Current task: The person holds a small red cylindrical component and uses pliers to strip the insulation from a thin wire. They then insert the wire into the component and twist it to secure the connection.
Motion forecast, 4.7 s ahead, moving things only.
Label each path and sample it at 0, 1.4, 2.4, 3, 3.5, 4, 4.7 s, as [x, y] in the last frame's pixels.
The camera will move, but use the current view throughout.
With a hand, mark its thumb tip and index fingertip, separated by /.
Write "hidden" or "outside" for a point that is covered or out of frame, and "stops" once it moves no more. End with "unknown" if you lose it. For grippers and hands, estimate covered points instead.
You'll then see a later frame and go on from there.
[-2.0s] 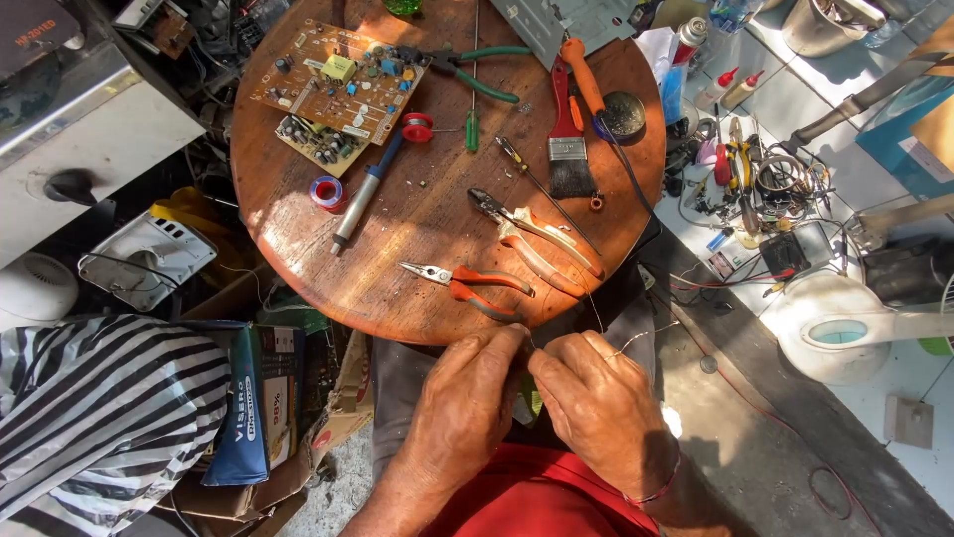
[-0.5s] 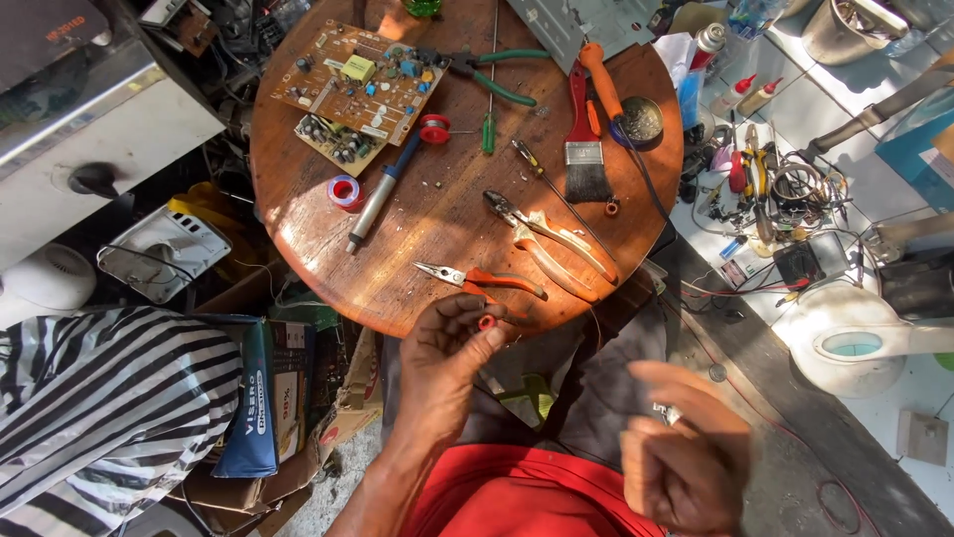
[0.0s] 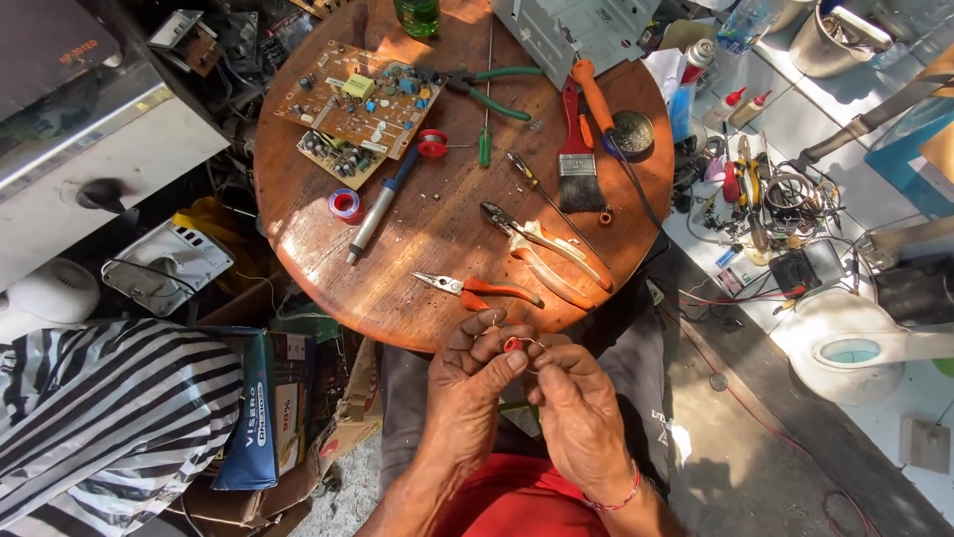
small red cylindrical component: [513, 346] [437, 298] [504, 349] [509, 350] [485, 344] [477, 338] [501, 350]
thin copper wire: [532, 342] [554, 351] [520, 347] [414, 464] [489, 420] [481, 405] [507, 466]
left hand: [523, 357]/[498, 317] [443, 310]/[417, 297] [499, 365]/[491, 340] [517, 370]/[506, 337] [478, 352]/[481, 334] [478, 350]/[477, 333] [496, 363]/[490, 356]
right hand: [546, 372]/[543, 368] [680, 454]/[645, 437] [542, 355]/[526, 343] [525, 364]/[533, 348] [512, 370]/[511, 347] [505, 370]/[495, 352] [523, 370]/[509, 333]

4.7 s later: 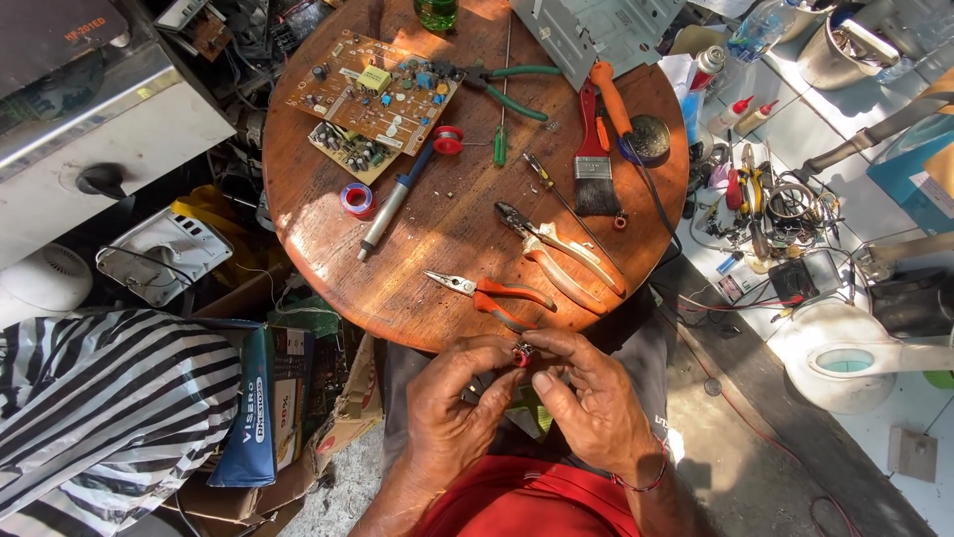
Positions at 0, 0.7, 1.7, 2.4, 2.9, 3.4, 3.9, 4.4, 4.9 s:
small red cylindrical component: [522, 357] [534, 359] [607, 285] [577, 275] [593, 319] [558, 374] [521, 399] [452, 351] [400, 338]
thin copper wire: [528, 476] [446, 499] [540, 369] [428, 412] [562, 482] [609, 451] [544, 444] [543, 411] [541, 381]
orange-handled needle-nose pliers: [483, 291] [483, 291] [483, 291] [483, 291] [483, 291] [483, 291] [483, 291] [489, 291] [611, 297]
left hand: [519, 371]/[514, 363] [513, 388]/[500, 388] [557, 481]/[540, 495] [325, 498]/[353, 480] [161, 441]/[121, 428] [554, 381]/[565, 360] [529, 408]/[535, 380] [467, 369]/[447, 338] [409, 349]/[398, 327]
right hand: [542, 377]/[528, 338] [546, 369]/[549, 343] [621, 288]/[621, 287] [587, 280]/[590, 279] [597, 335]/[600, 324] [566, 377]/[570, 367] [543, 399]/[551, 395] [490, 318]/[502, 267] [616, 327]/[605, 288]

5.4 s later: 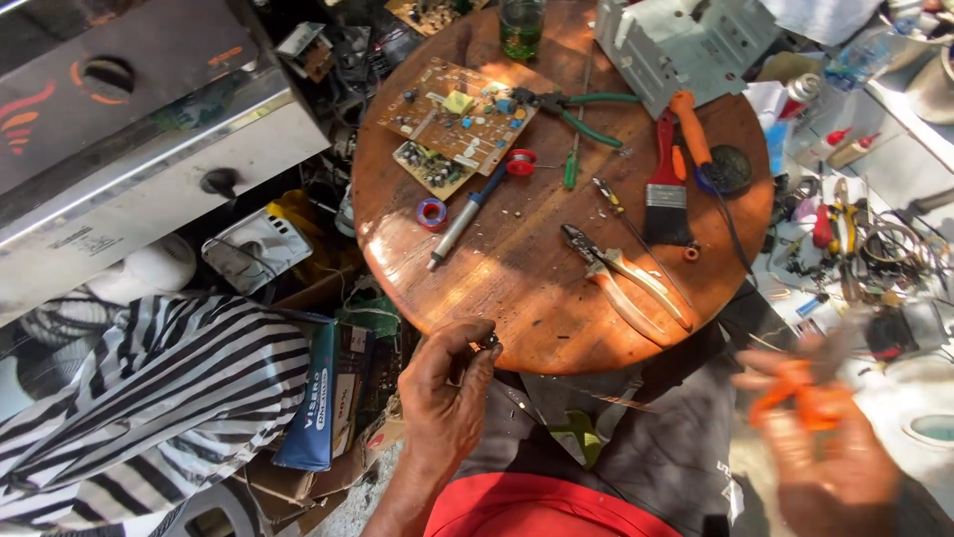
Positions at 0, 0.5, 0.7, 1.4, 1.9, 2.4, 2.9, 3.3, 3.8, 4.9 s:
small red cylindrical component: [490, 345] [528, 367] [534, 370] [545, 375] [547, 379] [548, 383] [553, 398] [555, 371] [549, 377] hidden
thin copper wire: [604, 397] [591, 380] [586, 373] [567, 349] [587, 341] [598, 349] [610, 356] [596, 351] [607, 346] [607, 395]
orange-handled needle-nose pliers: [801, 388] [604, 393] [603, 392] [589, 397] [582, 389] [586, 400] [589, 428] [593, 402] [585, 418] [707, 327]
left hand: [495, 351]/[486, 331] [533, 379]/[520, 360] [538, 383]/[524, 364] [545, 387]/[534, 371] [557, 388]/[553, 364] [557, 403]/[552, 388] [549, 409]/[557, 415] [563, 400]/[546, 367] [551, 387]/[552, 377] [360, 394]/[359, 383]
right hand: [767, 407]/[787, 381] [614, 434]/[632, 357] [610, 434]/[632, 358] [577, 426]/[603, 353] [568, 419]/[594, 348] [575, 424]/[590, 359] [584, 458]/[567, 427] [585, 428]/[594, 373] [570, 445]/[571, 404] [694, 355]/[697, 311]

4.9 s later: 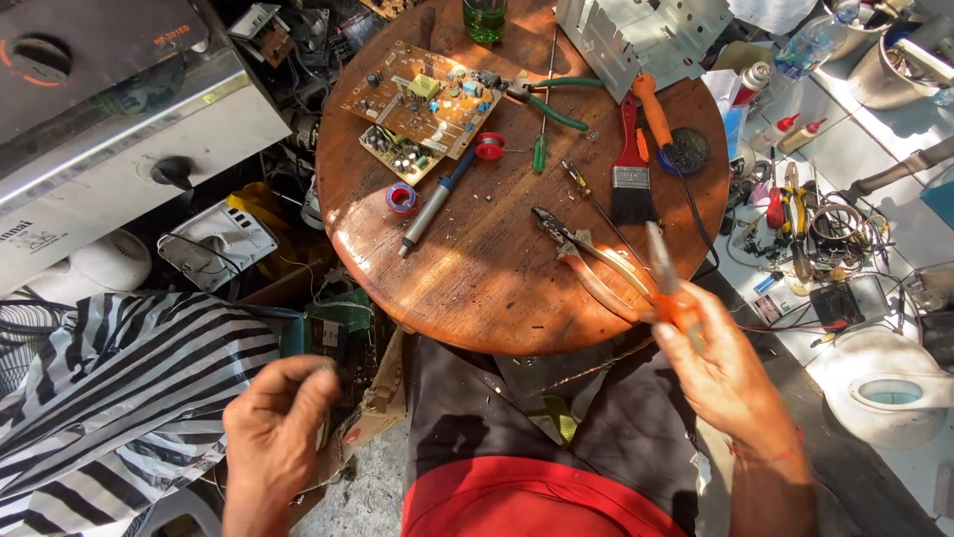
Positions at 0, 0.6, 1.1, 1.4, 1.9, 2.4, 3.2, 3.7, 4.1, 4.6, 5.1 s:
small red cylindrical component: hidden hidden [505, 358] [523, 361] [539, 373] [555, 381] [566, 408] [558, 385] [538, 374] [542, 377] [546, 380]
thin copper wire: [581, 373] [442, 524] [541, 456] [570, 460] [578, 466] [591, 474] [582, 398] [572, 360] [554, 365] [455, 362] [520, 395]
orange-handled needle-nose pliers: [674, 303] [499, 282] [510, 280] stops
left hand: [335, 384]/[333, 373] [375, 390]/[402, 385] [492, 352]/[505, 349] [515, 359]/[523, 351] [539, 389]/[528, 366] [560, 403]/[554, 388] [575, 422]/[573, 404] [560, 397]/[553, 375] [541, 387]/[534, 367] [520, 389]/[532, 365] [545, 397]/[540, 376]
right hand: [662, 329]/[665, 288] [498, 306]/[489, 279] [521, 369]/[520, 362] [541, 371]/[545, 369] [559, 377]/[562, 374] [573, 385]/[572, 384] [577, 396]/[588, 386] [585, 396]/[582, 386] [570, 386]/[564, 382] [546, 372]/[545, 381] [570, 387]/[570, 386]

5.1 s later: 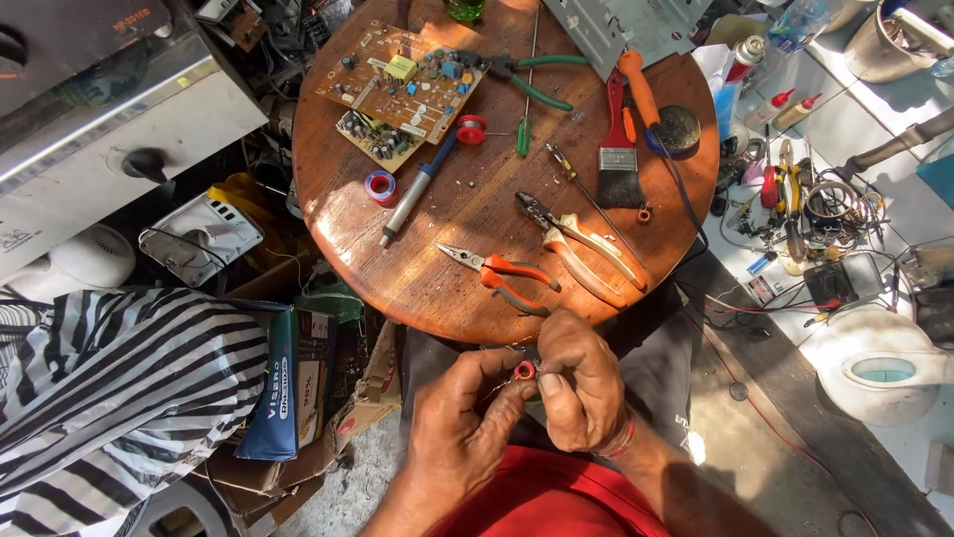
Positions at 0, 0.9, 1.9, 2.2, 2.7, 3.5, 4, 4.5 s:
small red cylindrical component: [525, 370] [513, 362] [526, 382] [531, 383] [467, 359] [425, 334] [453, 344] [461, 350]
thin copper wire: [498, 386] [522, 347] [531, 358] [517, 368] [499, 382] [481, 346] [495, 399] [528, 383]
orange-handled needle-nose pliers: [490, 268] [490, 268] [490, 268] [490, 268] [490, 268] [550, 329] [556, 375] [516, 426]
tiny black square component base: hidden hidden hidden hidden hidden [438, 330] [462, 334] [476, 345]
left hand: [524, 387]/[519, 366] [516, 374]/[511, 375] [520, 387]/[514, 387] [520, 392]/[526, 390] [475, 372]/[474, 364] [419, 346]/[429, 334] [460, 355]/[449, 350] [462, 364]/[463, 345]
right hand: [547, 377]/[548, 375] [536, 358]/[531, 363] [551, 403]/[551, 399] [567, 375]/[559, 388] [570, 349]/[554, 358] [546, 366]/[520, 358] [563, 402]/[554, 357] [546, 469]/[503, 423]

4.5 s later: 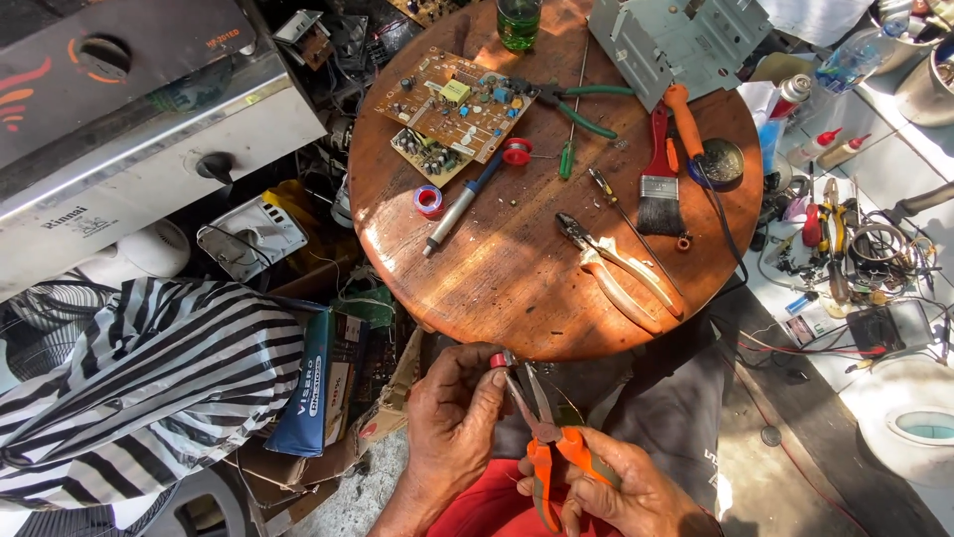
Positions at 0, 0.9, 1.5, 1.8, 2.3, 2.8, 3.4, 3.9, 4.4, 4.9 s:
small red cylindrical component: [499, 359] [479, 359] [467, 356] [479, 348] [411, 314] [597, 382] [603, 406] [611, 405] [627, 420] [613, 408]
thin copper wire: [563, 397] [551, 400] [511, 400] [507, 360] [579, 404] [617, 413] [629, 411] [628, 397] [628, 371] [628, 397]
orange-handled needle-nose pliers: [549, 439] [657, 308] [529, 267] stops
tiny black square component base: [510, 358] [544, 294] stops
left hand: [500, 373]/[501, 355] [477, 366]/[482, 351] [465, 364]/[469, 354] [473, 355]/[480, 342] [420, 327]/[426, 312] [592, 388]/[599, 370] [598, 413]/[603, 398] [617, 425]/[610, 388] [625, 434]/[623, 407] [613, 425]/[607, 393]
right hand: [578, 483]/[534, 436] [646, 348]/[635, 323] [563, 280]/[573, 256] [522, 397]/[527, 349] [825, 393]/[815, 378] [772, 487]/[786, 465] [654, 416]/[653, 415] [642, 394]/[635, 403] [647, 413]/[634, 419] [647, 423]/[637, 379]

